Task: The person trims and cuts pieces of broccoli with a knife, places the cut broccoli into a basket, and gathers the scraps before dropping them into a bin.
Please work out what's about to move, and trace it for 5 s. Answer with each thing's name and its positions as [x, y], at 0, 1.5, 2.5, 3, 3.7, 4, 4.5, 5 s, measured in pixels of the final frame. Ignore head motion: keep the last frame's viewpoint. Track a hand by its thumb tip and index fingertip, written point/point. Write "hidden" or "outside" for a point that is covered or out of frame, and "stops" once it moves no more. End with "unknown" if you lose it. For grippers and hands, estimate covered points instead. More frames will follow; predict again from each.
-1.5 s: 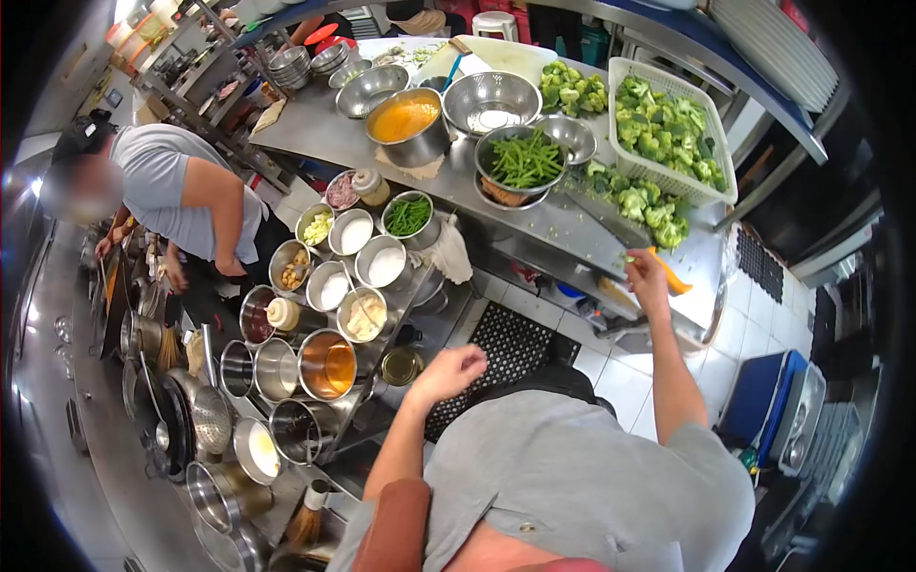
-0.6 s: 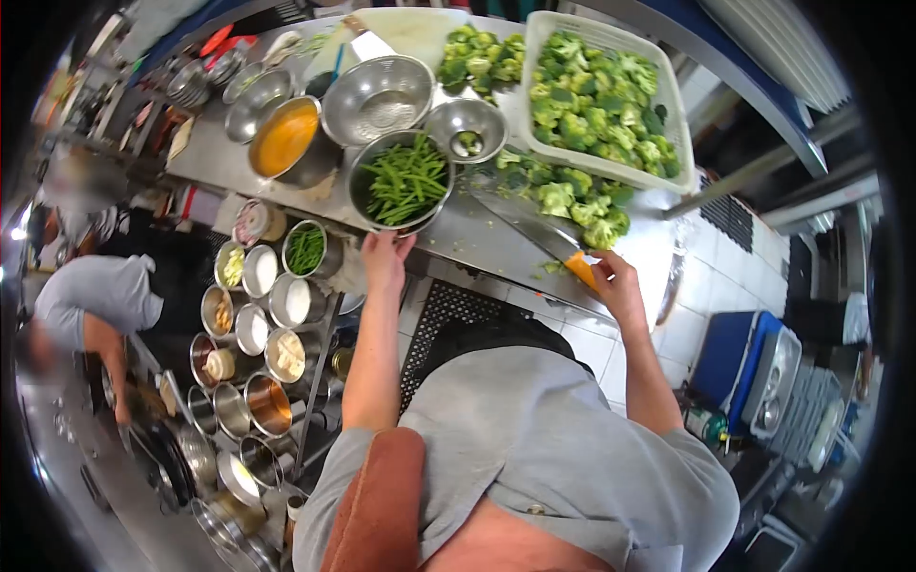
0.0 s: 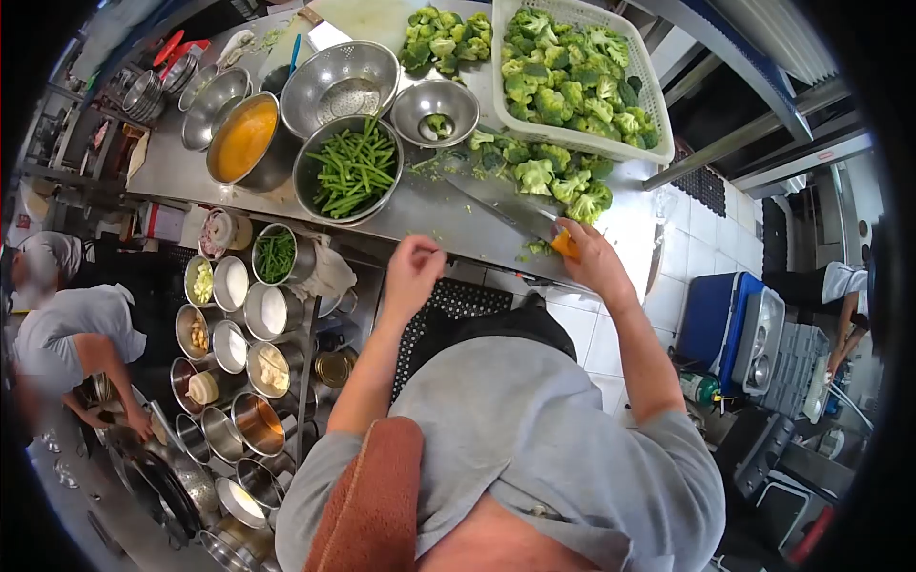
long knife with orange handle: [521, 220] [578, 199] [555, 160] [603, 138] [568, 147] [548, 165] [527, 177] [526, 176]
broccoli floret with pale stem: hidden hidden hidden [540, 178] [524, 191] [538, 187] [542, 217] [553, 222]
left hand: [440, 256]/[436, 247] [586, 237]/[577, 215] [575, 224]/[569, 205] [507, 158]/[502, 150] [535, 211]/[529, 183] [544, 204]/[541, 180] [561, 233]/[552, 212] [573, 239]/[562, 212]
right hand: [568, 258]/[561, 220] [611, 240]/[592, 210] [601, 220]/[579, 204] [631, 183]/[612, 168] [595, 195]/[585, 182] [579, 202]/[569, 177] [584, 223]/[568, 191] [588, 228]/[577, 202]

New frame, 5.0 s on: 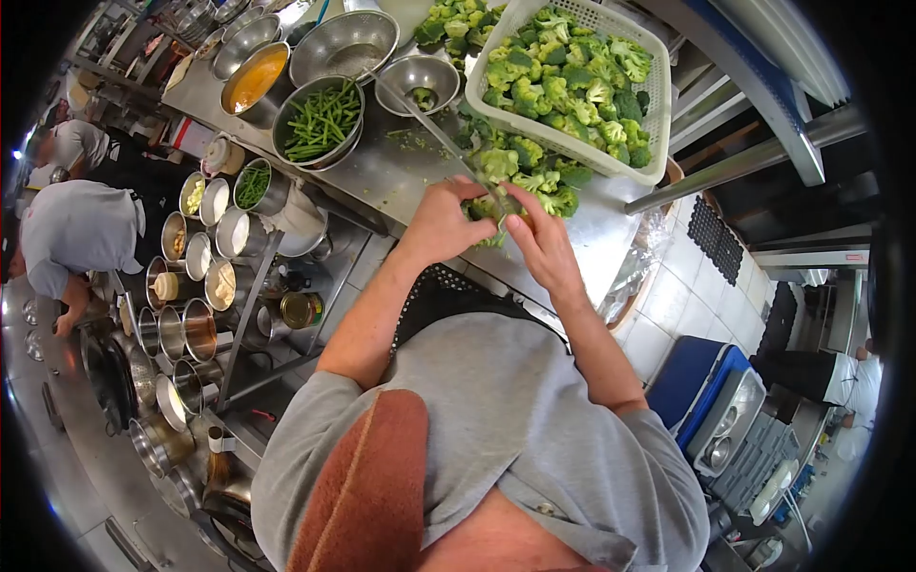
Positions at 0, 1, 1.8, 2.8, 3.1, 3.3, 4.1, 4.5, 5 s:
long knife with orange handle: [452, 150] [603, 168] [578, 176] [559, 163] [517, 151] [493, 147] [508, 158] [551, 135] [551, 136]
light green broccoli floret: [495, 164] [495, 164] [495, 164] [497, 176] [501, 175] [497, 183] [506, 193] [509, 201] [517, 214]
left hand: [491, 225]/[493, 197] [498, 134]/[501, 98] [711, 304]/[741, 308] [521, 194]/[513, 170] [516, 188]/[510, 168] [514, 196]/[507, 181] [530, 204]/[525, 188] [511, 207]/[519, 194] [510, 210]/[522, 209]
right hand: [506, 216]/[508, 189] [611, 207]/[594, 190] [575, 261]/[582, 226] [566, 231]/[564, 203] [539, 203]/[546, 173] [532, 206]/[538, 172] [545, 219]/[549, 183] [539, 190]/[564, 155] [536, 202]/[547, 163]

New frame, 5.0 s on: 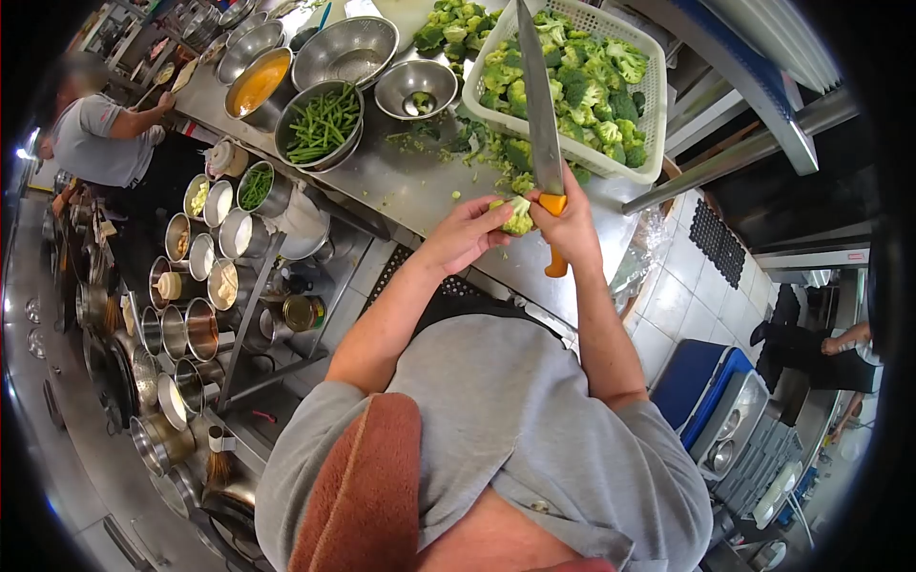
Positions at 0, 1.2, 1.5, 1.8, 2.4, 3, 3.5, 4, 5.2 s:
long knife with orange handle: [544, 136] [520, 157] [591, 146] [585, 151] [542, 126] [564, 115] [550, 125] [470, 143] [494, 132]
light green broccoli floret: [515, 216] [517, 226] [494, 194] hidden hidden hidden hidden hidden hidden
large broccoli floret: hidden hidden [522, 153] [528, 151] [493, 166] [510, 179] [491, 177] [492, 189] [481, 168]
left hand: [504, 209]/[517, 208] [524, 240]/[516, 219] [503, 166]/[504, 168] [540, 155]/[506, 135] [483, 180]/[483, 140] [514, 176]/[509, 168] [482, 166]/[488, 167] [483, 167]/[488, 162] [484, 177]/[471, 161]
right hand: [530, 200]/[541, 162] [532, 212]/[540, 160] [571, 204]/[591, 172] [576, 219]/[596, 186] [528, 187]/[543, 155] [536, 178]/[543, 166] [543, 175]/[554, 156] [513, 205]/[522, 165] [520, 187]/[506, 166]

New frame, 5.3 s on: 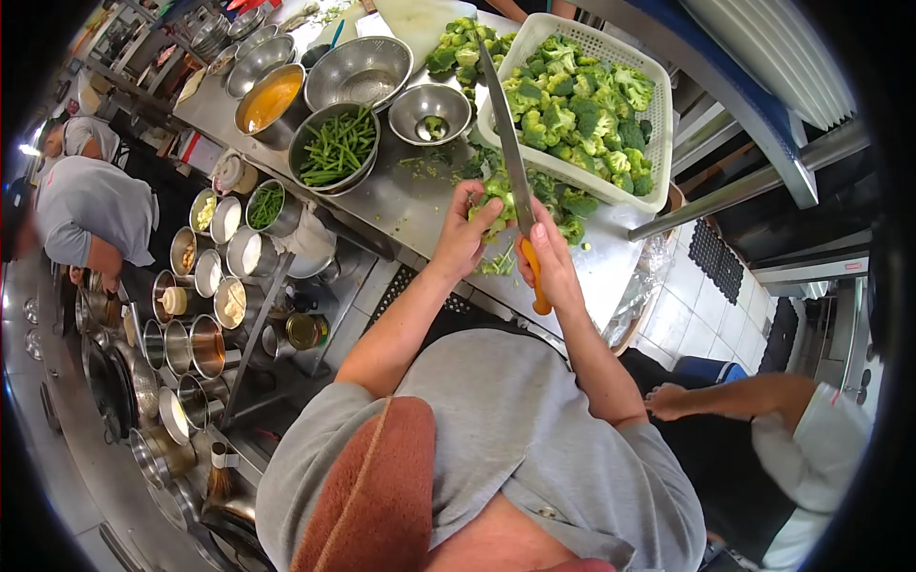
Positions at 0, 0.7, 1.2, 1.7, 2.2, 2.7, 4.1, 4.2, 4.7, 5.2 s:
long knife with orange handle: [512, 160] [498, 167] [493, 170] [486, 161] [485, 152] [482, 135] [524, 165] [534, 161] [620, 213] [617, 215]
large broccoli floret: [498, 199] [491, 188] [489, 190] [491, 188] [499, 183] [512, 180] [514, 208] [517, 199] hidden hidden
left hand: [497, 205]/[486, 187] [490, 199]/[487, 163] [488, 204]/[486, 169] [488, 204]/[487, 172] [490, 194]/[488, 166] [499, 192]/[500, 162] [499, 209]/[520, 181] [501, 198]/[517, 178] [572, 78]/[563, 58] [554, 257]/[550, 230]
right hand: [538, 222]/[521, 197] [522, 230]/[517, 196] [516, 227]/[513, 204] [512, 216]/[513, 199] [514, 203]/[522, 185] [523, 209]/[532, 183] [554, 201]/[539, 192] [566, 208]/[552, 188] [633, 259]/[621, 237] [631, 252]/[617, 237]

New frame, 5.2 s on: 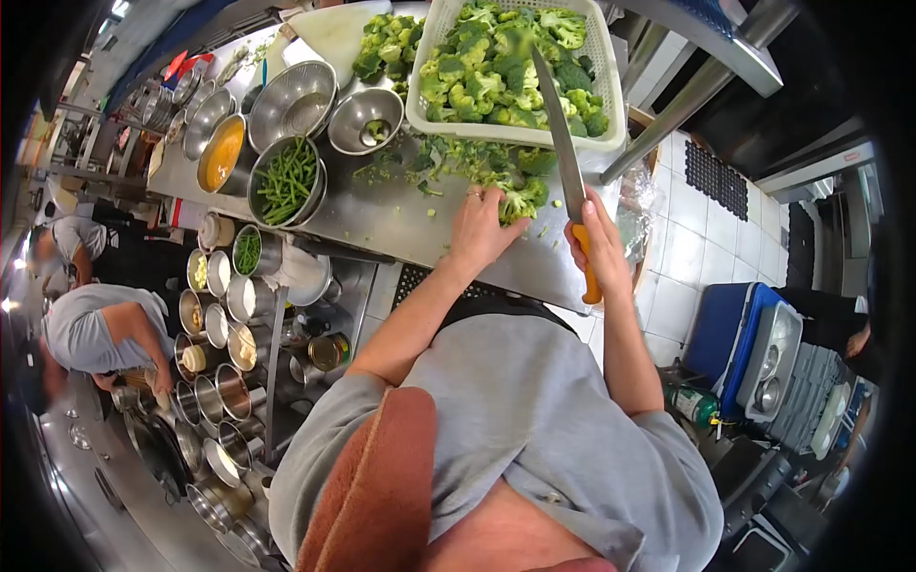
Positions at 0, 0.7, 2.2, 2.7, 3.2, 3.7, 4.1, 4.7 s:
long knife with orange handle: [567, 164] [498, 146] [439, 173] [432, 170] [485, 164] [448, 170] [415, 169] [413, 172]
broad broccoli floret: [517, 207] [486, 240] [430, 204] [411, 204] [387, 200] [409, 195] [399, 195] [397, 203]
left hand: [519, 225]/[508, 199] [482, 252]/[484, 230] [446, 219]/[430, 186] [429, 217]/[404, 177] [416, 215]/[348, 164] [396, 195]/[419, 182] [406, 205]/[403, 174] [417, 202]/[411, 172]
right hand: [590, 200]/[576, 187] [507, 209]/[510, 168] [478, 219]/[467, 197] [469, 229]/[455, 202] [509, 216]/[488, 190] [484, 216]/[473, 196] [458, 224]/[444, 193] [455, 228]/[444, 197]

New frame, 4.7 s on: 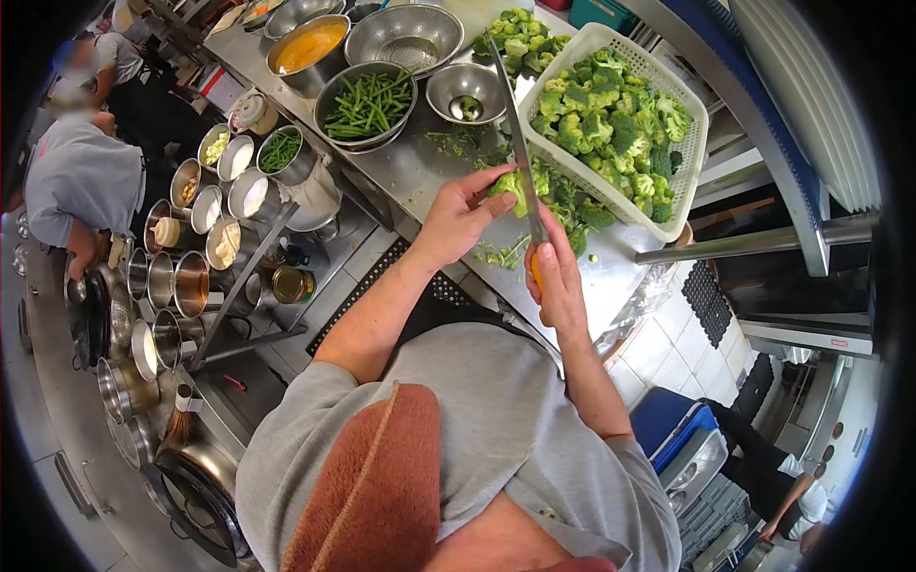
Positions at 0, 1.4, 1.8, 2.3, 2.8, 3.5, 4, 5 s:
long knife with orange handle: [525, 172] [558, 177] [659, 251] [637, 257] [608, 208] [569, 200] [557, 205] [632, 219]
broad broccoli floret: [510, 192] [540, 214] [639, 85] hidden hidden hidden hidden hidden
dark green broccoli floret: hidden hidden [583, 245] [583, 245] [569, 241] [539, 221] [544, 218] hidden
left hand: [514, 199]/[517, 169] [529, 203]/[547, 192] [647, 99]/[642, 71] [551, 227]/[570, 216] [555, 255]/[585, 219] [535, 215]/[538, 219] [548, 228]/[544, 226] [560, 227]/[560, 206]
right hand: [541, 242]/[534, 207] [577, 226]/[562, 203] [657, 303]/[641, 269] [640, 301]/[623, 280] [577, 256]/[609, 227] [567, 253]/[579, 226] [568, 260]/[568, 231] [640, 251]/[611, 262]

